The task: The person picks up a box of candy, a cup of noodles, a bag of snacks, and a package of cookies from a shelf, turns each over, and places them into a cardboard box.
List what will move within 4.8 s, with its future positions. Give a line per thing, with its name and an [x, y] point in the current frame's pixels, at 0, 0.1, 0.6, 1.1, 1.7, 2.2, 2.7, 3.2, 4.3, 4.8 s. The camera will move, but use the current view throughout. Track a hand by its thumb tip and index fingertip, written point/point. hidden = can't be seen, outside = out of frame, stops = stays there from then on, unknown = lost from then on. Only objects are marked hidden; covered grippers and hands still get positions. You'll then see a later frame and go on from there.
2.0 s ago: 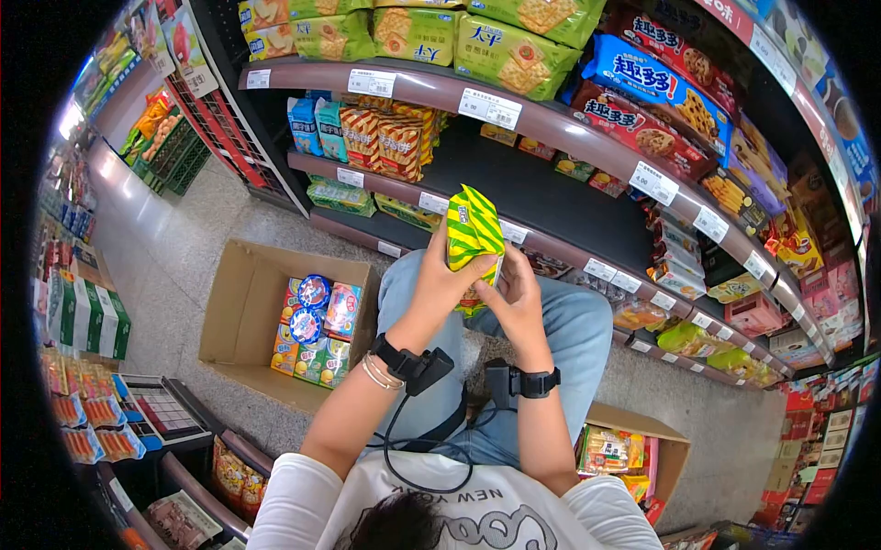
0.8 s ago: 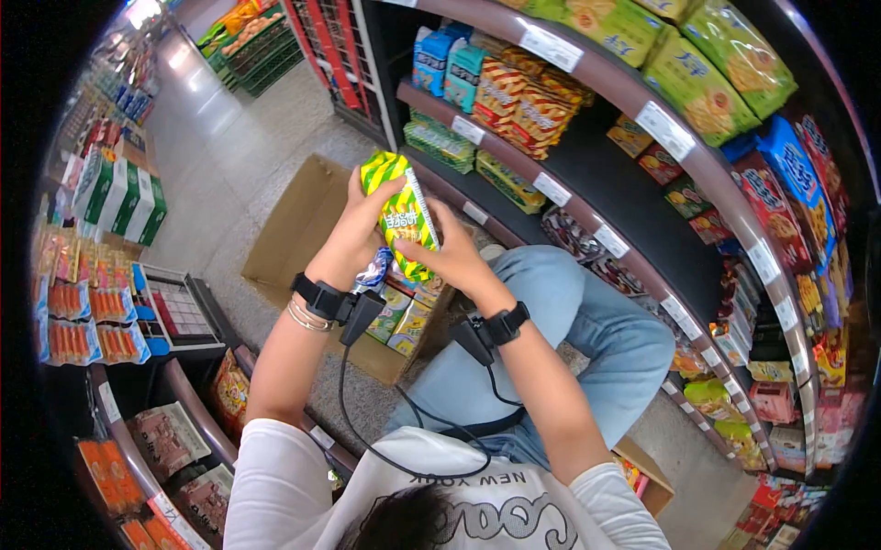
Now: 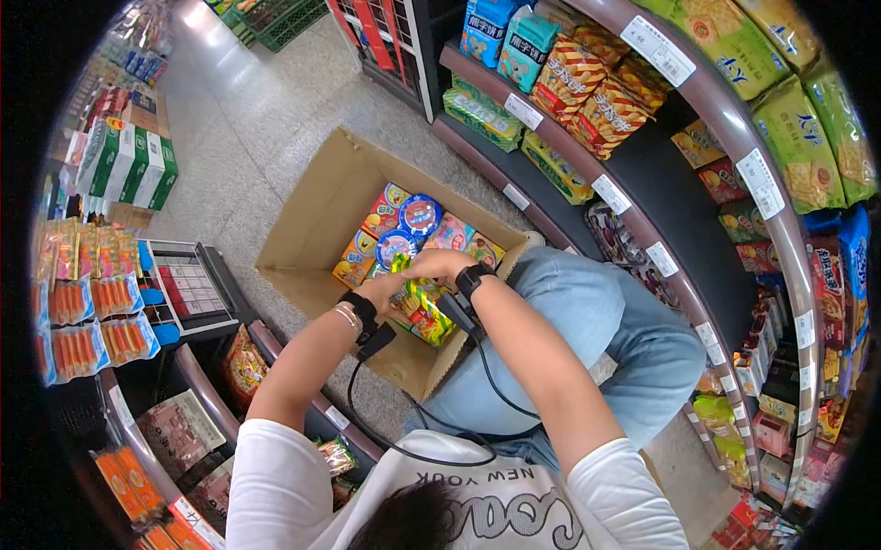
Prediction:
green and yellow striped snack bag: [421, 305] [424, 308] [429, 304] [424, 294] [421, 288] [435, 304] stops
red and gold striped snack bag: [607, 117] [607, 117] [607, 117] [607, 117] [607, 117] [607, 117] [614, 113] [613, 114] [675, 230] [679, 242]
left hand: [412, 315]/[422, 277] [411, 323]/[422, 278] [433, 305]/[416, 290] [414, 322]/[423, 311] [431, 290]/[428, 283] [476, 161]/[480, 154] [609, 106]/[596, 95] [613, 125]/[604, 106] [705, 200]/[692, 187] [711, 206]/[698, 198]
right hand: [399, 277]/[409, 272] [402, 265]/[415, 266] [415, 236]/[423, 225] [418, 230]/[427, 223] [417, 219]/[421, 216] [537, 158]/[525, 146] [644, 144]/[650, 128] [635, 150]/[650, 129] [718, 241]/[717, 218] [719, 254]/[711, 226]

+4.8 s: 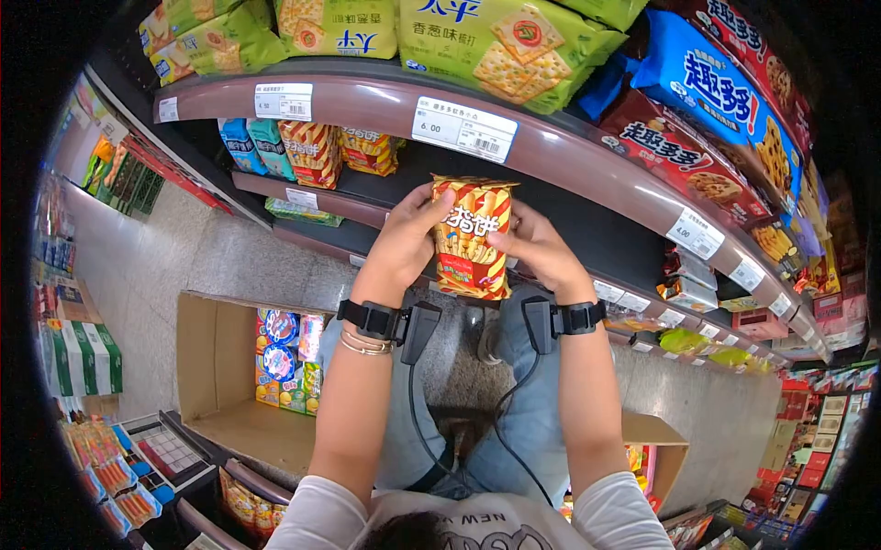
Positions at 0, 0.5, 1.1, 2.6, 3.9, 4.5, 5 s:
red and gold striped snack bag: [472, 238] [458, 242] [471, 236] [363, 323] [286, 398] [327, 413] [336, 414]
left hand: [448, 191]/[452, 186] [426, 184]/[442, 191] [455, 194]/[438, 200] [353, 318]/[332, 223] [282, 388]/[280, 372] [310, 414]/[308, 403] [333, 408]/[318, 403]
right hand: [491, 234]/[486, 203] [482, 234]/[479, 203] [499, 214]/[491, 205] [389, 312]/[383, 233] [276, 385]/[273, 360] [259, 359]/[260, 339] [255, 357]/[258, 339]

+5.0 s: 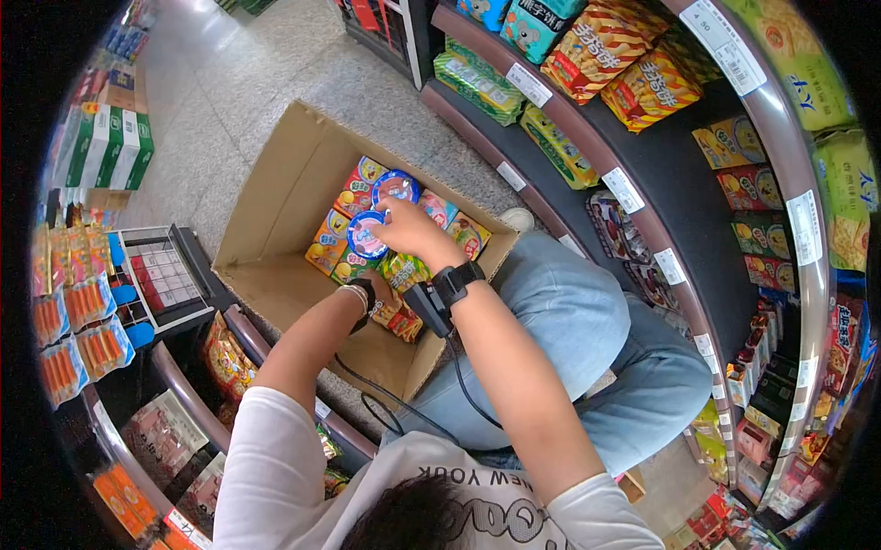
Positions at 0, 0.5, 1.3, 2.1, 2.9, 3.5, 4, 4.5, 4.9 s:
yellow and orange striped snack bag: [650, 88] [650, 88] [650, 88] [650, 104] [667, 129] [690, 254] [696, 286] [680, 280] [679, 280]
left hand: [394, 305]/[376, 291] [404, 309]/[383, 286] [440, 187]/[449, 190] [660, 100]/[643, 76] [671, 134]/[656, 95] [714, 249]/[696, 236] [726, 262]/[715, 254] [705, 242]/[702, 245] [719, 283]/[703, 248]
right hand: [372, 228]/[380, 206] [374, 224]/[383, 205] [446, 199]/[441, 182] [710, 157]/[693, 136] [714, 154]/[707, 138] [728, 277]/[732, 254] [734, 318]/[730, 280] [724, 309]/[728, 286] [721, 290]/[718, 280]

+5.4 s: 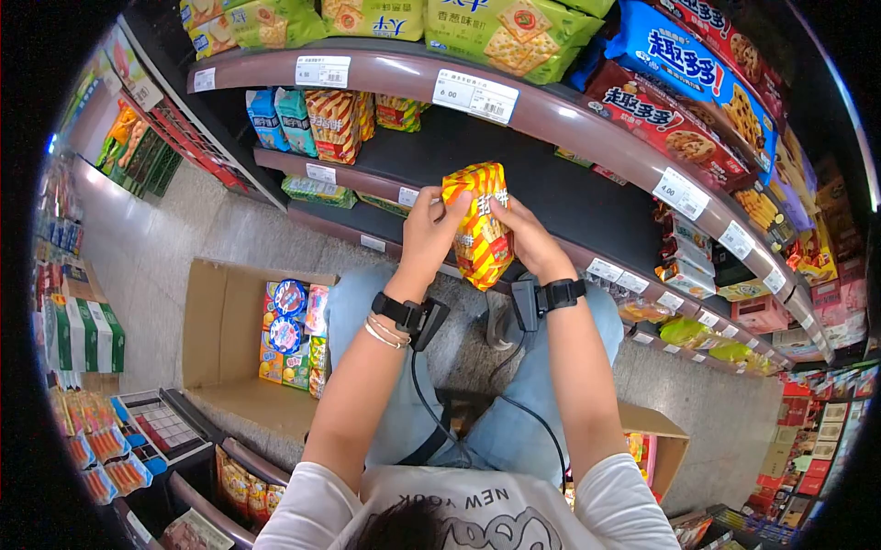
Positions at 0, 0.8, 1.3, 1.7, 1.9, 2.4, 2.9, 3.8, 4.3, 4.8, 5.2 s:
yellow and orange striped snack bag: [479, 224] [221, 333] [248, 381] [289, 389] [305, 393] [304, 387] [312, 386] stops
green and yellow striped snack bag: [399, 114] [399, 114] [399, 114] [399, 114] [399, 114] [399, 114] [399, 114] [399, 114] [405, 120] [412, 127] [417, 132]
left hand: [467, 197]/[455, 195] [199, 278]/[233, 275] [248, 361]/[254, 349] [286, 369]/[291, 370] [300, 376]/[304, 381] [302, 377]/[302, 371] [302, 368]/[306, 365] [353, 131]/[362, 126] [393, 89]/[392, 84] [396, 104]/[391, 95] [401, 109]/[391, 103]
right hand: [494, 198]/[480, 195] [244, 298]/[249, 262] [281, 384]/[268, 354] [308, 388]/[308, 376] [321, 381]/[324, 379] [312, 375]/[316, 374] [284, 336]/[284, 333] [389, 136]/[385, 130] [424, 111]/[425, 106] [426, 117]/[431, 111] [441, 131]/[452, 119]

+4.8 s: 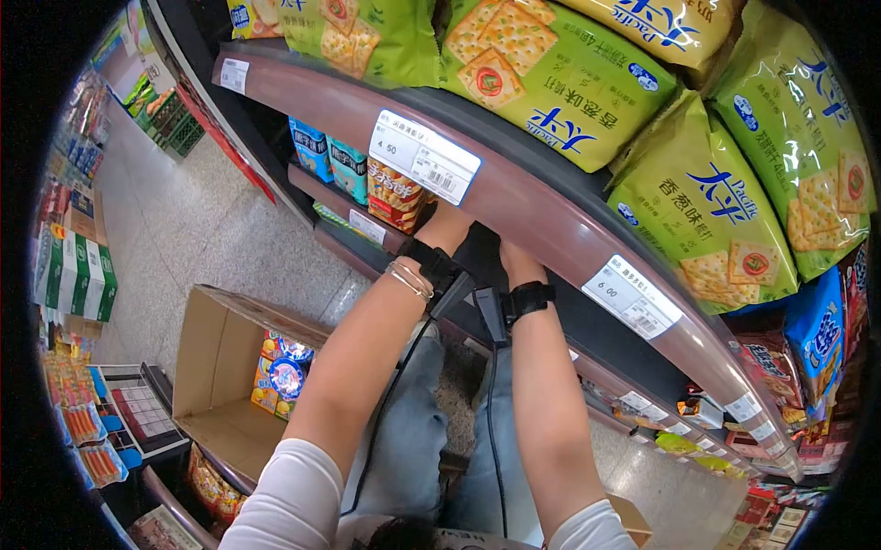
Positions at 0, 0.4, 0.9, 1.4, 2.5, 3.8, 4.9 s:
green and yellow striped snack bag: [491, 212] [498, 226] [531, 330] [568, 368] [585, 366] [256, 463] [306, 415]
left hand: [484, 181]/[480, 166] [492, 197]/[481, 182] [513, 294]/[500, 294] [545, 316]/[542, 324] [589, 346]/[567, 319] [234, 386]/[238, 346] [310, 423]/[309, 415]
right hand: [513, 205]/[518, 194] [525, 225]/[539, 212] [566, 329]/[560, 299] [585, 376]/[589, 338] [608, 343]/[597, 335] [290, 430]/[286, 377] [306, 416]/[311, 393]

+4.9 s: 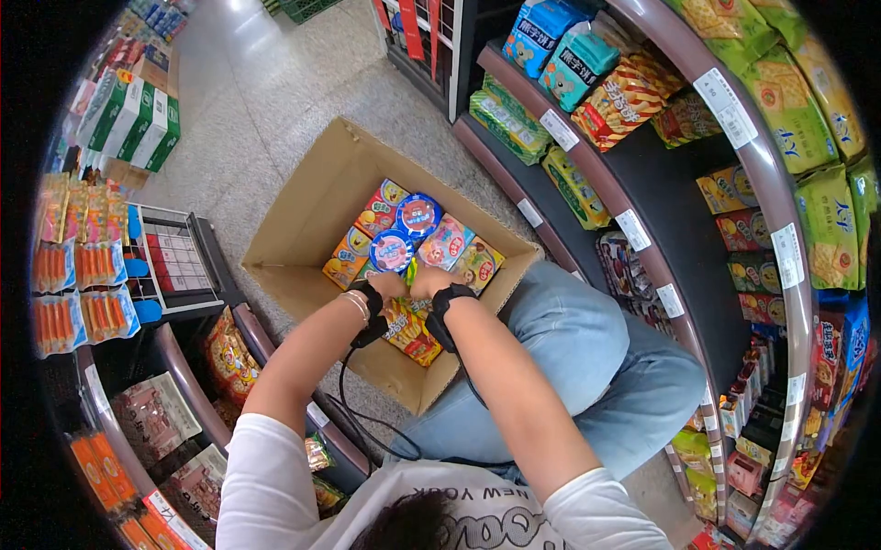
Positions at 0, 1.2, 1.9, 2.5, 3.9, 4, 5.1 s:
green and yellow striped snack bag: [410, 296] [471, 330] hidden hidden hidden hidden hidden
red and gold striped snack bag: [622, 102] [622, 102] [624, 114] [638, 136] [700, 294] [699, 295] [692, 283]
left hand: [399, 308]/[399, 300] [505, 176]/[510, 173] [632, 110]/[615, 89] [655, 122]/[644, 114] [727, 281]/[710, 276] [727, 281]/[711, 277] [732, 274]/[713, 263]
right hand: [416, 295]/[423, 274] [525, 177]/[515, 160] [661, 157]/[659, 137] [667, 164]/[680, 145] [727, 319]/[719, 294] [727, 319]/[719, 295] [718, 310]/[719, 289]

